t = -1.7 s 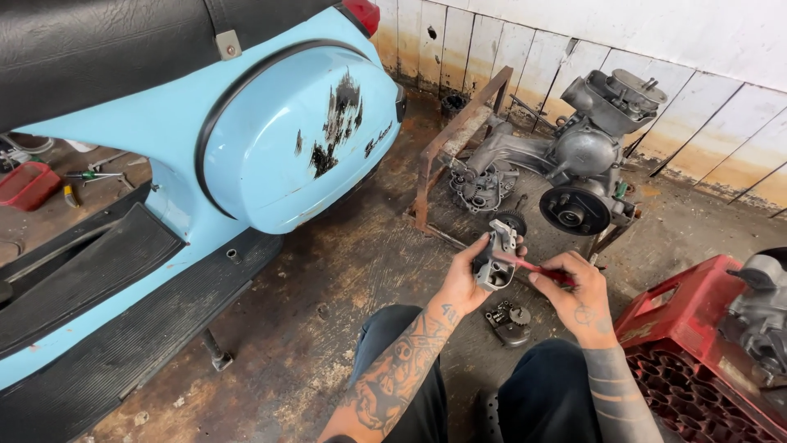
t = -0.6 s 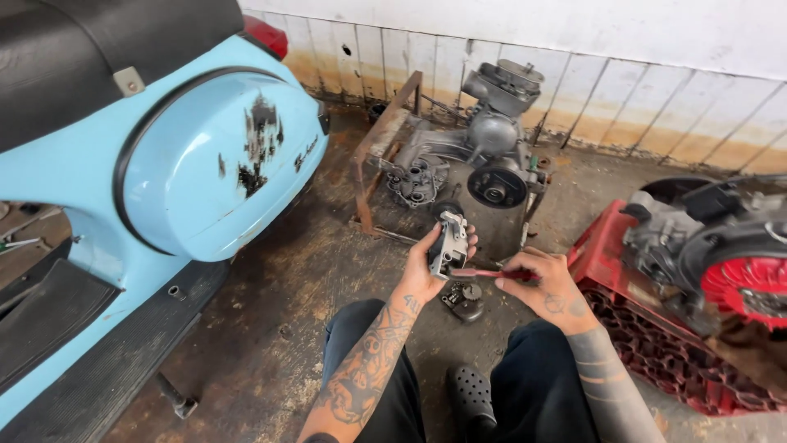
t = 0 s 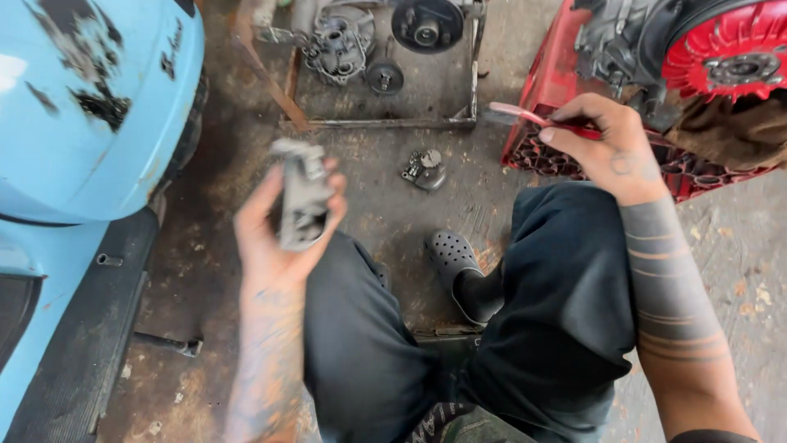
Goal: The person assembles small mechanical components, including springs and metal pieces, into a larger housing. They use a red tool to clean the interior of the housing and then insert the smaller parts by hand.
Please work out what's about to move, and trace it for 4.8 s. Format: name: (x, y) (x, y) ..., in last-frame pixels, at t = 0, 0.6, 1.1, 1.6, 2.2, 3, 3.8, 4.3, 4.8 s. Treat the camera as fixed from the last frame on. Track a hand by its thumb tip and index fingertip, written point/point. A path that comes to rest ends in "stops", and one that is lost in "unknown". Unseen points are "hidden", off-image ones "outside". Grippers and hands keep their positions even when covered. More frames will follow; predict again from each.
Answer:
grey metal selector housing: (301, 197) (281, 177) (355, 185) (376, 183) (393, 192) stops
red toothbrush: (541, 121) (542, 87) (425, 147) (446, 173) (435, 133) stops
left hand: (282, 175)/(310, 146) (272, 160)/(286, 156) (355, 172)/(357, 170) (377, 175)/(377, 172) (396, 187)/(393, 182) (392, 182)/(389, 178) (394, 186)/(392, 177) stops
right hand: (551, 137)/(557, 124) (577, 122)/(579, 117) (454, 191)/(456, 186) (471, 207)/(475, 202) (437, 168)/(437, 151) (435, 156)/(434, 141) (437, 153)/(438, 146) stops

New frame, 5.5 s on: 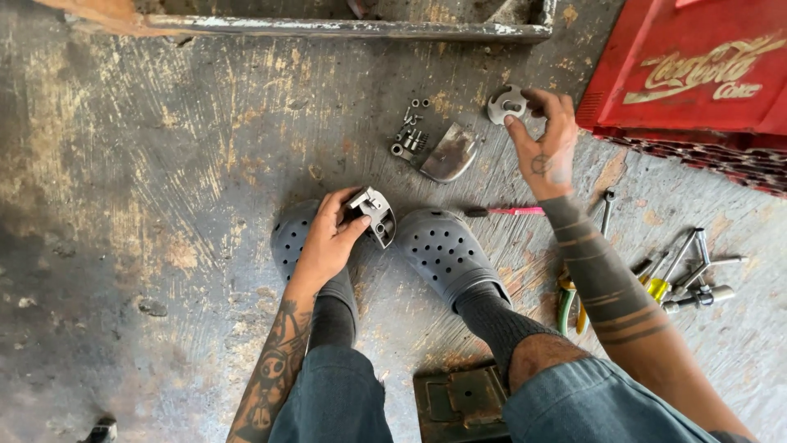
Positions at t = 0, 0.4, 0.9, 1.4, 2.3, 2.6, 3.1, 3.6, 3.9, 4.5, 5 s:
curved metal cover: (449, 154) (440, 154) (448, 157) (475, 159) stops
small metal lever arm: (403, 153) (403, 153) (403, 153) (403, 153) (403, 153) (403, 153) (403, 153) (402, 158) (401, 165) (400, 171) (400, 171)
right hand: (508, 118)/(525, 90) (438, 181)/(438, 135) (447, 184)/(443, 144) (507, 122)/(535, 91) (430, 157)/(428, 141) (413, 171)/(414, 156) (410, 177)/(412, 171) (405, 187)/(407, 173) (406, 189)/(409, 176) (421, 148)/(421, 133) (409, 145)/(402, 132)

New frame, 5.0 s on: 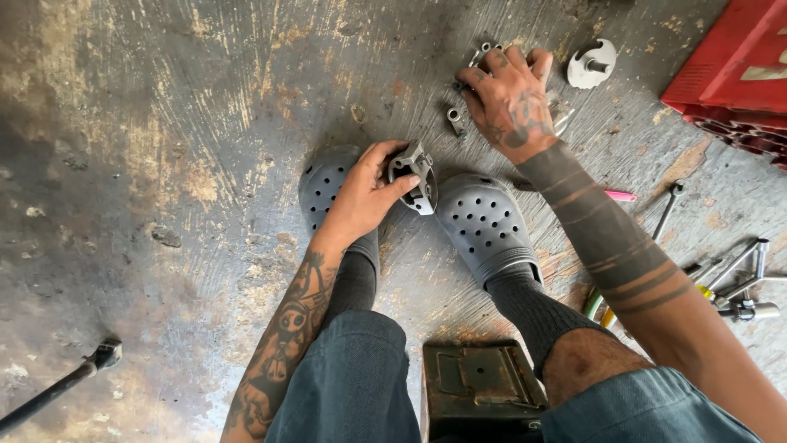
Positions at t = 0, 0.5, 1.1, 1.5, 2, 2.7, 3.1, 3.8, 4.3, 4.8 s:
grey metal selector housing: (414, 177) (412, 180) (412, 181) (413, 183) (424, 172) (413, 144) (421, 147) (439, 157) (455, 174) (457, 187)
small metal lever arm: (456, 122) (456, 122) (452, 124) (477, 153) (478, 177) (462, 195) (462, 187) (474, 190) (471, 200) (467, 214)
left hand: (413, 181)/(408, 148) (411, 186)/(407, 151) (416, 187)/(404, 151) (414, 184)/(405, 152) (413, 175)/(408, 141) (405, 153)/(390, 135) (427, 176)/(394, 149) (451, 197)/(411, 154) (454, 204)/(422, 153) (449, 216)/(442, 156)
right hand: (468, 92)/(463, 75) (484, 88)/(481, 69) (456, 150)/(458, 131) (475, 160)/(474, 149) (499, 176)/(482, 160) (481, 214)/(479, 196) (486, 207)/(483, 193) (486, 223)/(487, 206) (472, 230)/(462, 226) (471, 237)/(459, 226)

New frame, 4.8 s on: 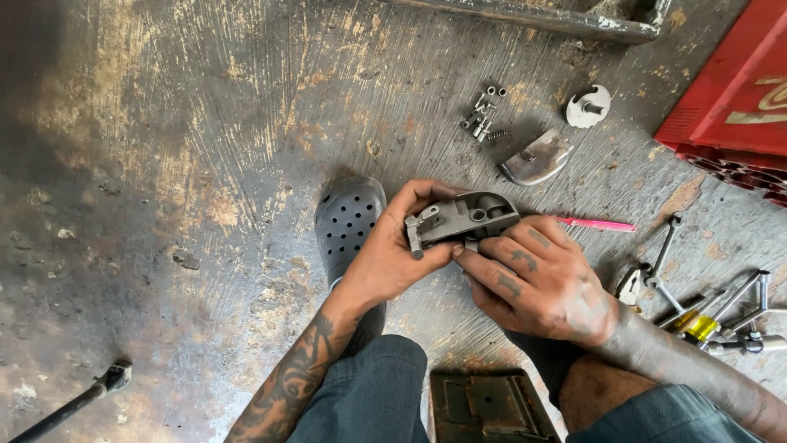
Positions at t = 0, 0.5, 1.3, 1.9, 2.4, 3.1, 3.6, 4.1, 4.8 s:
grey metal selector housing: (462, 220) (461, 226) (440, 225) (442, 229) (454, 235) (461, 239) (437, 249) (450, 235) (458, 232)
notched metal disc with shaft: (588, 107) (588, 107) (590, 106) (596, 111) (528, 176) (491, 219) (489, 217) (487, 214) (492, 224)
small metal lever arm: (471, 246) (468, 253) (452, 252) (452, 253) (461, 262) hidden hidden hidden hidden
left hand: (455, 247)/(448, 191) (457, 255)/(448, 198) (442, 257)/(430, 206) (440, 258)/(430, 208) (448, 265)/(445, 212) (450, 267)/(462, 213) (450, 272)/(468, 219) (447, 256)/(448, 219) (463, 263)/(462, 195)
right hand: (475, 267)/(464, 256) (494, 277)/(490, 259) (576, 116)/(612, 82) (595, 114)/(622, 108) (519, 192)/(535, 170) (517, 243)/(492, 186) (484, 255)/(454, 223) (502, 270)/(482, 204) (498, 269)/(487, 229)

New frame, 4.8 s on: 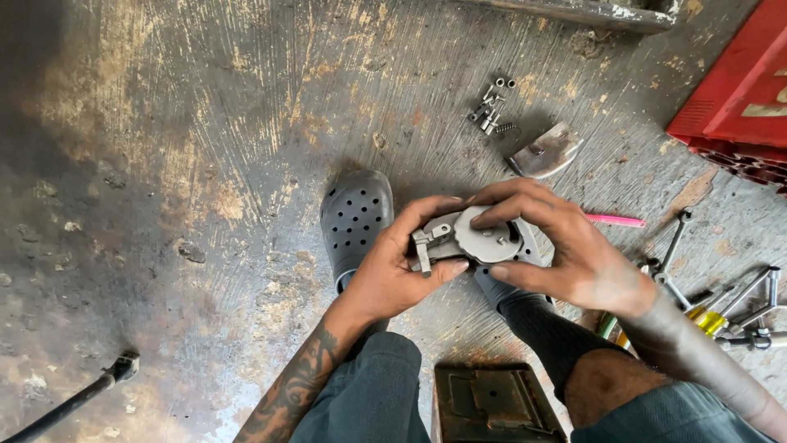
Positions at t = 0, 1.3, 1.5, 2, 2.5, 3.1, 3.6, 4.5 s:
grey metal selector housing: (453, 241) (491, 219) (471, 221) (483, 232) (462, 220) (463, 210) (465, 207) (494, 204)
notched metal disc with shaft: (487, 234) (460, 208) (441, 211) (454, 233) (424, 223) (436, 217) (438, 215) hidden
small metal lever arm: hidden (478, 251) (459, 252) (490, 255) (485, 237) hidden hidden hidden
left hand: (458, 272)/(457, 204) (427, 247)/(444, 204) (434, 240)/(436, 196) (468, 281)/(452, 197) (445, 258)/(422, 189) (455, 253)/(426, 188) (459, 247)/(424, 187) (502, 246)/(521, 231)
right hand: (493, 279)/(481, 238) (528, 276)/(496, 163) (488, 267)/(468, 179) (525, 260)/(478, 177) (485, 256)/(498, 222) (485, 219)/(502, 200) (483, 221)/(493, 203) (507, 159)/(438, 153)

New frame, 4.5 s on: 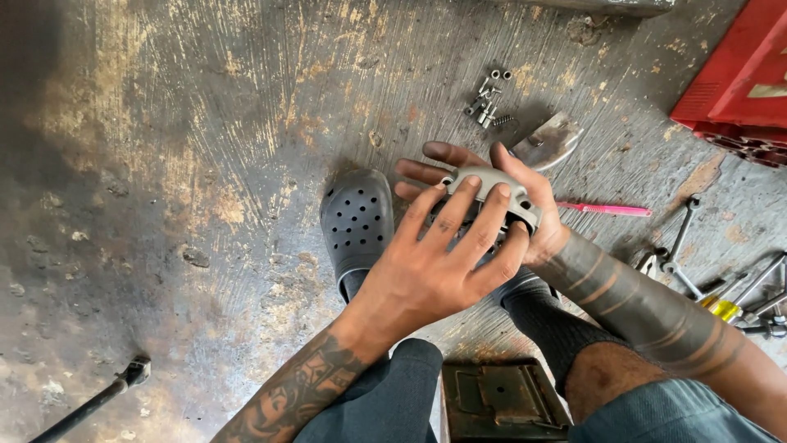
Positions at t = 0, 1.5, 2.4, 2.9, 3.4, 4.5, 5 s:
grey metal selector housing: (487, 197) (443, 206) (436, 192) (436, 194) (440, 230) (468, 286) (468, 284)
notched metal disc with shaft: hidden (403, 211) (413, 209) (421, 220) (447, 269) (426, 266) (428, 273)
small metal lever arm: hidden (499, 200) (463, 183) (465, 187) (457, 230) (471, 253) (467, 249)
left hand: (497, 240)/(515, 223) (430, 249)/(390, 173) (439, 245)/(395, 176) (451, 253)/(401, 183) (468, 272)/(432, 214) (447, 295)/(430, 210) (443, 306)/(428, 209)
right hand: (499, 150)/(429, 147) (519, 212)/(480, 189) (469, 199)/(476, 196) (470, 215)/(475, 196) (486, 258)/(463, 238) (490, 275)/(482, 243) (496, 285)/(478, 242)

